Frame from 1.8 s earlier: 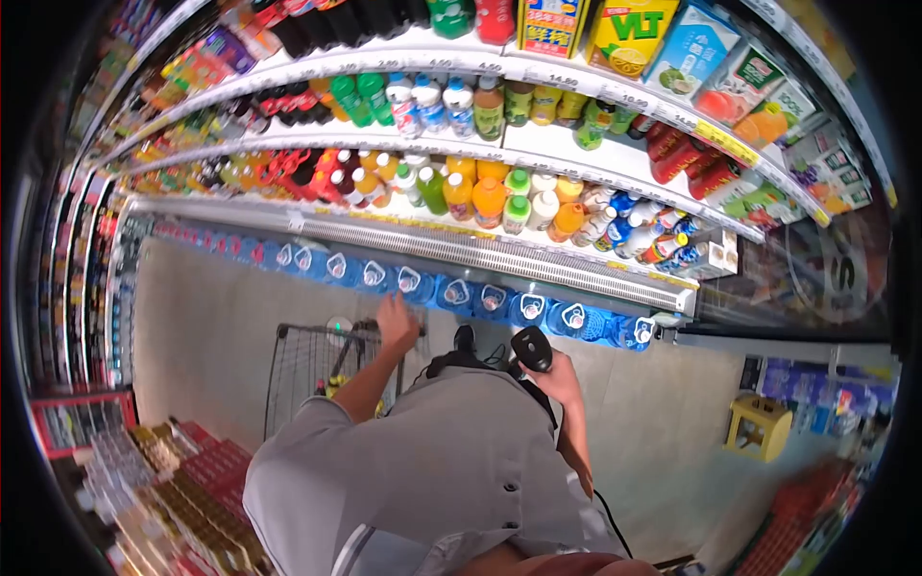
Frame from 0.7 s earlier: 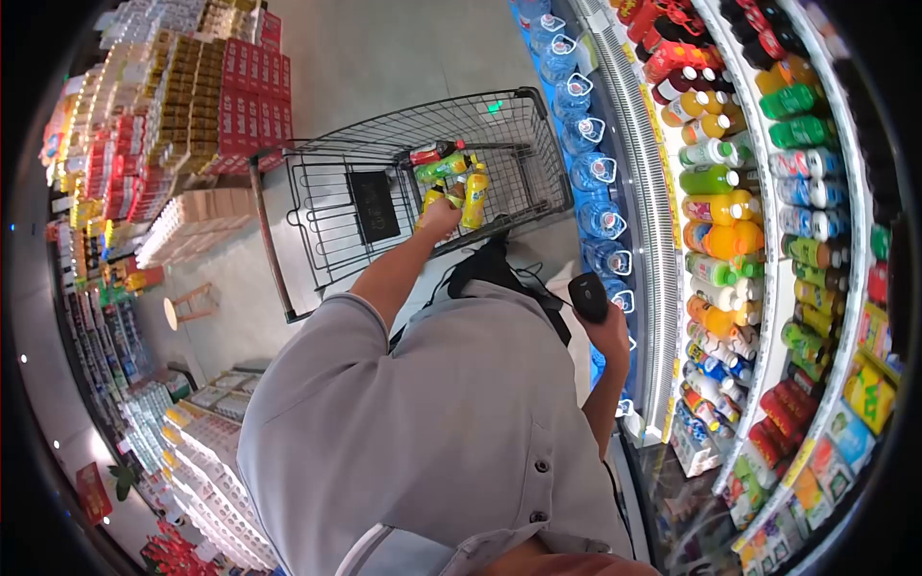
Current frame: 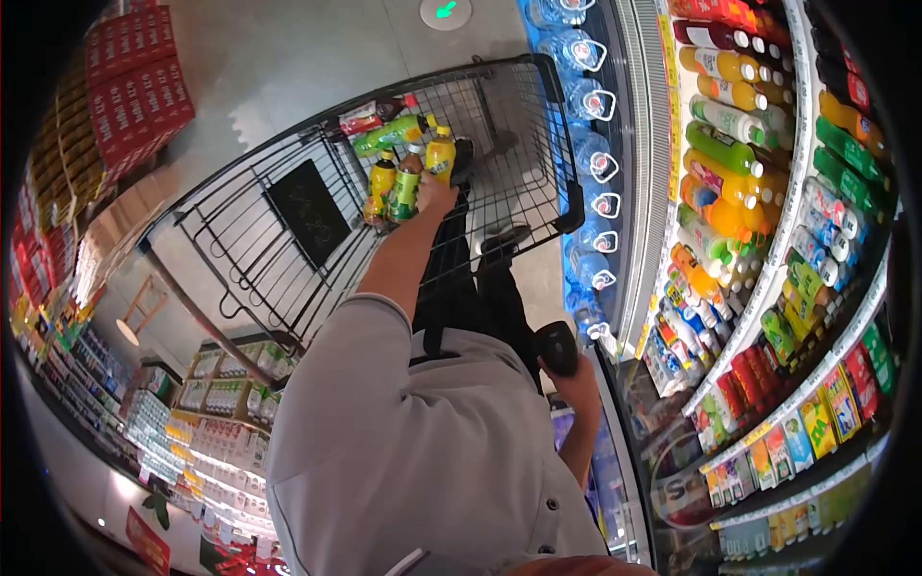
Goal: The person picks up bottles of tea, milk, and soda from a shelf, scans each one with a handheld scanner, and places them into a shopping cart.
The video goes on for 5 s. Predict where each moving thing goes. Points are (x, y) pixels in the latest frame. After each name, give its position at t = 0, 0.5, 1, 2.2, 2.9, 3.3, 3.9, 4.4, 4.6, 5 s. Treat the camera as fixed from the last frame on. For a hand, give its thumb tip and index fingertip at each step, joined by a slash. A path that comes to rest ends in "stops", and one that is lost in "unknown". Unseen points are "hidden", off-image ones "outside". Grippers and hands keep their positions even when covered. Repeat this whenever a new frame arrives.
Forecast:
black handheld barcode scanner: (556, 347) (553, 359) (546, 411) (615, 452) (683, 438) (694, 429) (704, 419) (668, 415) (663, 416) (655, 423)
yellow chrysanthemum tea bottle: (439, 158) (442, 178) (509, 336) (588, 410) (658, 405) (669, 404) (679, 388) (777, 326) (795, 321) (797, 308)
left hand: (455, 190)/(423, 172) (441, 196)/(443, 187) (486, 376)/(513, 347) (579, 427)/(596, 412) (681, 393)/(665, 387) (660, 419)/(675, 402) (677, 405)/(687, 385) (764, 351)/(782, 341) (783, 345)/(801, 334) (785, 330)/(798, 315)
right hand: (541, 363)/(551, 351) (538, 373)/(550, 360) (535, 425)/(543, 409) (605, 454)/(610, 446) (679, 429)/(684, 425) (688, 422)/(693, 419) (702, 415)/(703, 408) (667, 412)/(663, 407) (661, 415)/(659, 410) (652, 423)/(655, 417)

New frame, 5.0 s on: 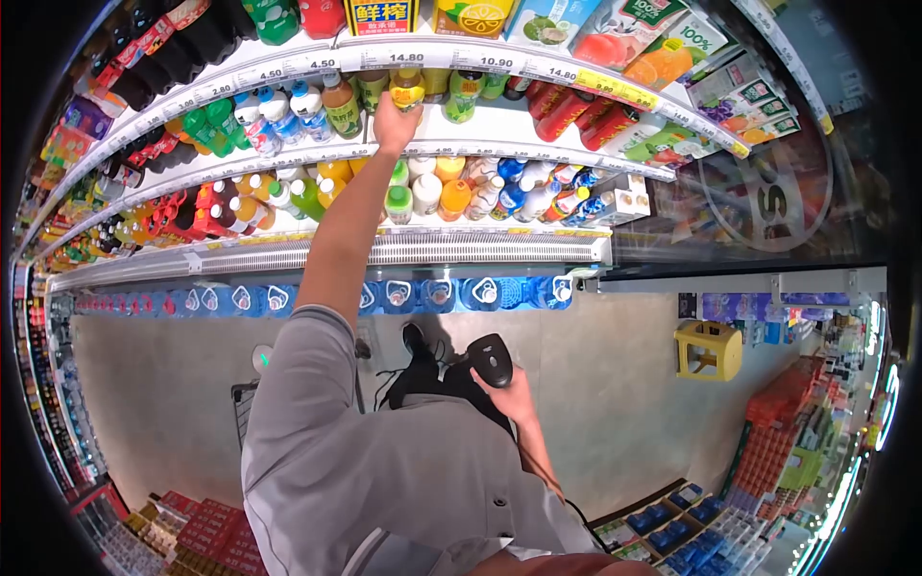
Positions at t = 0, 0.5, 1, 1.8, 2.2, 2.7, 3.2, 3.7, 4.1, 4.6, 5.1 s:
black handheld barcode scanner: (490, 360) (475, 365) (479, 400) (365, 461) (353, 459) (350, 460) (346, 463) (355, 469) (414, 453) (493, 430) (448, 431)
yellow VLT lemon tea bottle: (334, 471) (334, 471) (334, 471) (334, 471) (334, 471) (338, 462) (328, 477) (316, 511) (373, 489) (438, 458) (390, 460)
black wire shopping cart: (248, 410) (248, 410) (248, 410) (312, 536) (323, 486) stops
left hand: (420, 110)/(396, 98) (393, 352)/(392, 342) (370, 475)/(335, 471) (357, 478)/(361, 476) (354, 469)/(351, 466) (355, 464)/(338, 463) (333, 476)/(330, 471) (303, 521)/(308, 500) (360, 504)/(351, 480) (437, 473)/(414, 455) (382, 455)/(375, 441)
right hand: (474, 373)/(479, 361) (473, 384)/(472, 370) (479, 419)/(481, 405) (372, 472)/(365, 460) (359, 467)/(347, 453) (353, 468)/(344, 457) (349, 474)/(347, 464) (361, 483)/(359, 471) (417, 480)/(414, 449) (486, 461)/(466, 434) (444, 457)/(432, 436)

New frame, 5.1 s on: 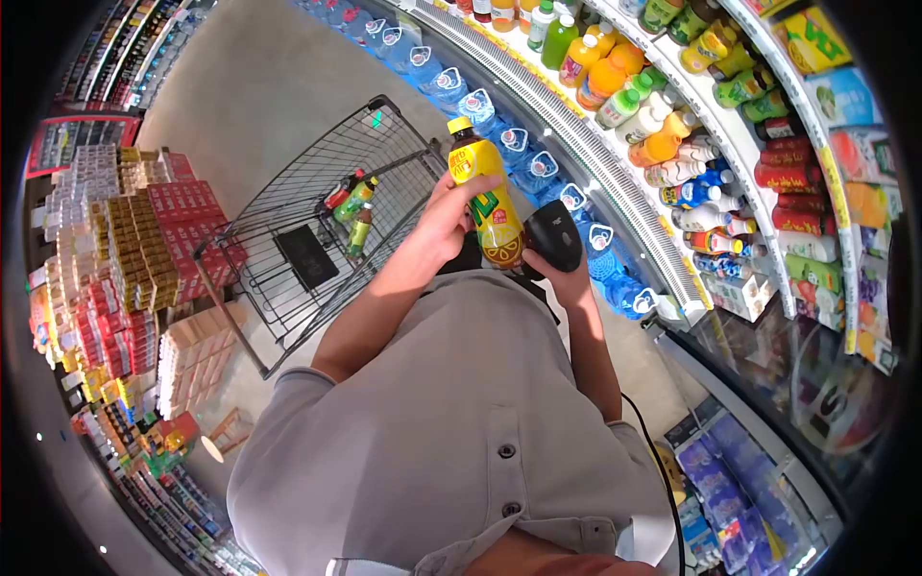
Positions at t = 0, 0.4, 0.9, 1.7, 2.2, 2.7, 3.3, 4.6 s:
black handheld barcode scanner: (553, 236) (522, 174) (510, 143) (494, 139) (519, 93) (548, 71) (626, 158) (665, 201)
yellow VLT lemon tea bottle: (486, 197) (450, 135) (416, 100) (431, 108) (472, 125) (470, 123) (543, 138) (610, 153)
left hand: (494, 179)/(495, 168) (418, 107)/(442, 104) (418, 74)/(428, 74) (452, 103)/(448, 91) (480, 157)/(486, 115) (479, 125)/(504, 104) (549, 157)/(563, 121) (620, 156)/(614, 126)
right hand: (522, 254)/(532, 228) (485, 199)/(498, 173) (485, 161)/(494, 148) (485, 157)/(487, 139) (481, 109)/(497, 103) (508, 92)/(522, 73) (598, 166)/(611, 155) (651, 205)/(653, 197)

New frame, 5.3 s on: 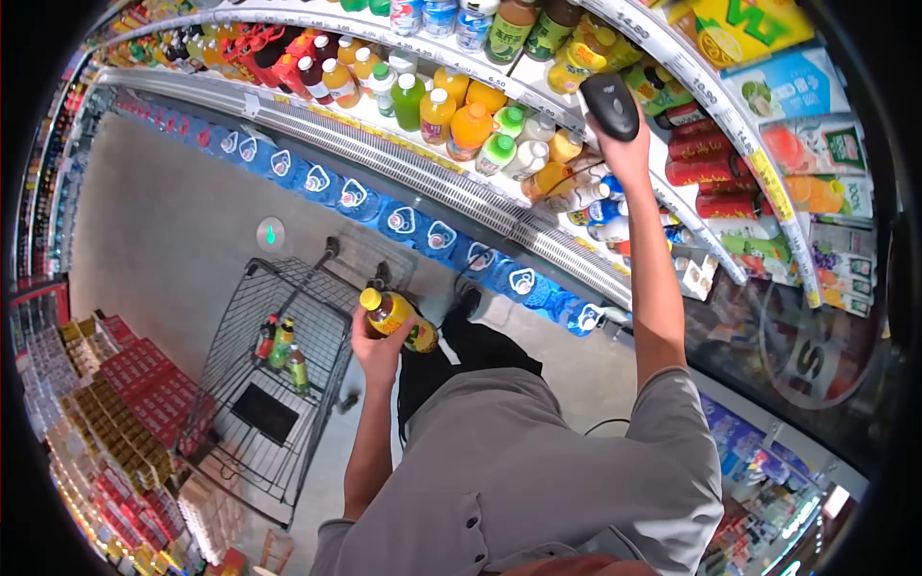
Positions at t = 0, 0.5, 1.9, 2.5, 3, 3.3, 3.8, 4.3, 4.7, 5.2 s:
black handheld barcode scanner: (609, 105) (596, 14) (589, 58) (645, 155) (587, 291) (562, 334) (566, 337) (574, 322) (522, 313) (393, 366)
yellow VLT lemon tea bottle: (399, 320) (392, 328) (394, 345) (406, 332) (524, 165) (597, 99) (602, 85) stops
left hand: (412, 321)/(384, 298) (368, 325)/(355, 317) (394, 338)/(373, 320) (423, 329)/(404, 310) (569, 193)/(557, 148) (638, 130)/(642, 92) (647, 100)/(634, 74) (525, 228)/(535, 209) (312, 339)/(303, 340) (326, 360)/(331, 364)
right hand: (588, 117)/(617, 85) (581, 38)/(601, 28) (577, 78)/(586, 67) (633, 164)/(645, 148) (577, 306)/(588, 287) (554, 349)/(562, 335) (556, 348)/(565, 340) (566, 334)/(575, 323) (518, 327)/(524, 313) (405, 379)/(400, 363)

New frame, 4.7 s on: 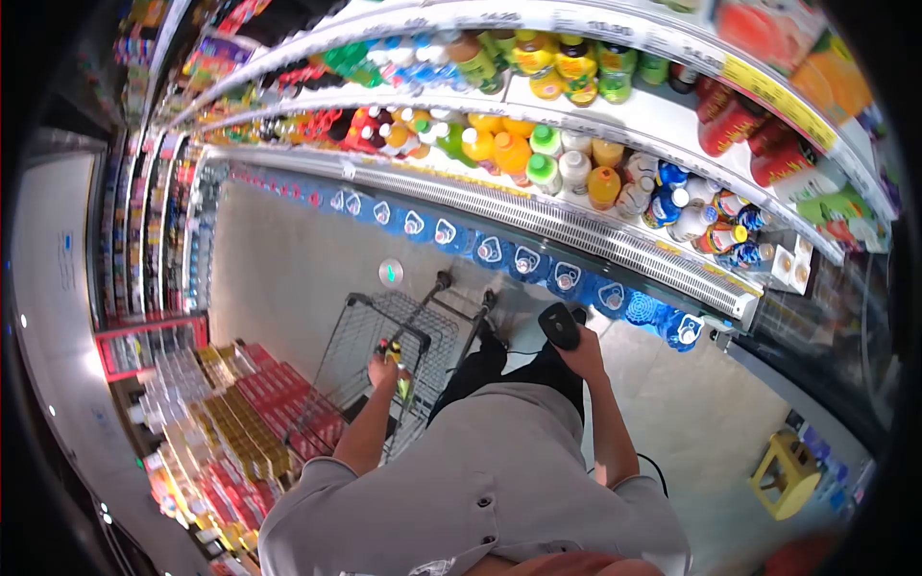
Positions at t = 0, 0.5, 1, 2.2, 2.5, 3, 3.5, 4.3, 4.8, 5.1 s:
black handheld barcode scanner: (559, 327) (440, 375) (391, 398) (411, 416) (401, 417) (401, 428) (450, 463) (416, 510) (402, 523) (379, 529)
green-label tea bottle with white cap: (405, 384) (405, 384) (405, 384) (410, 386) (369, 389) (364, 416) (414, 432) (386, 484) (357, 499) (353, 495)
black wire shopping cart: (375, 377) (358, 394) (361, 408) (372, 399) stops
left hand: (392, 354)/(386, 355) (409, 373)/(416, 377) (414, 393)/(419, 394) (405, 378)/(408, 374) (356, 379)/(371, 378) (339, 407)/(359, 399) (386, 419)/(412, 416) (364, 473)/(378, 472) (339, 494)/(355, 485) (341, 493)/(343, 480)
right hand: (555, 341)/(562, 327) (448, 387)/(446, 373) (394, 406)/(387, 388) (412, 425)/(410, 408) (405, 423)/(399, 411) (405, 445)/(397, 424) (442, 479)/(439, 452) (424, 523)/(409, 500) (407, 532)/(399, 519) (386, 543)/(388, 534)

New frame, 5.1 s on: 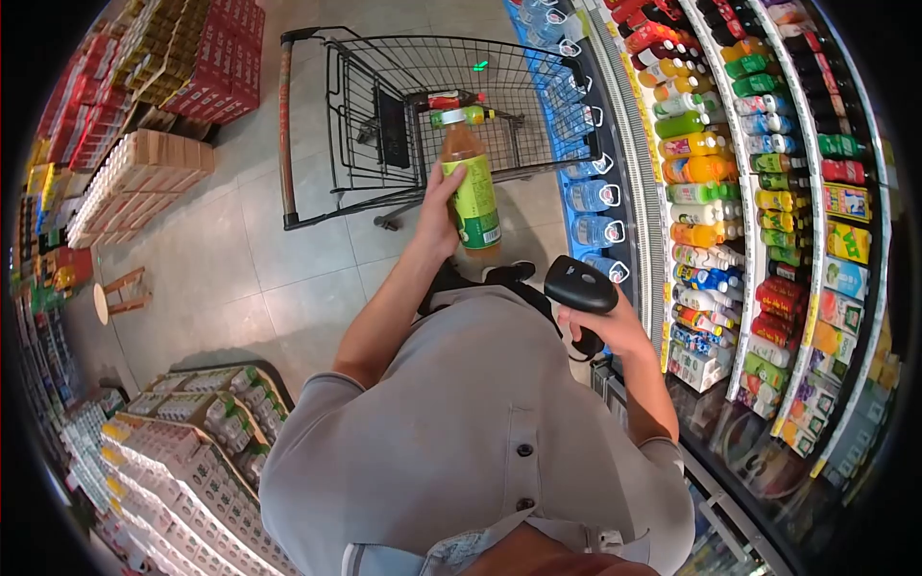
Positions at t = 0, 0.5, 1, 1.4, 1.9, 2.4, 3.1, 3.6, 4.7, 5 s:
black handheld barcode scanner: (581, 285) (613, 295) (675, 296) (703, 315) (726, 301) (726, 263) (723, 243) (726, 243) (725, 286) (726, 288)
green-label tea bottle with white cap: (470, 190) (501, 200) (689, 237) (712, 269) (733, 250) (727, 209) (721, 188) (726, 189) (793, 181) (788, 177)
left hand: (462, 168)/(468, 157) (504, 181)/(504, 169) (696, 198)/(700, 212) (738, 247)/(728, 244) (749, 223)/(738, 229) (743, 183)/(733, 189) (737, 151)/(725, 164) (742, 163)/(727, 169) (793, 199)/(798, 191) (796, 193)/(793, 180)
right hand: (560, 314)/(563, 300) (598, 316)/(600, 312) (663, 295)/(670, 280) (698, 308)/(697, 295) (723, 288)/(720, 288) (720, 246)/(720, 249) (716, 225)/(716, 228) (720, 226)/(721, 229) (723, 272)/(722, 272) (723, 272)/(723, 273)

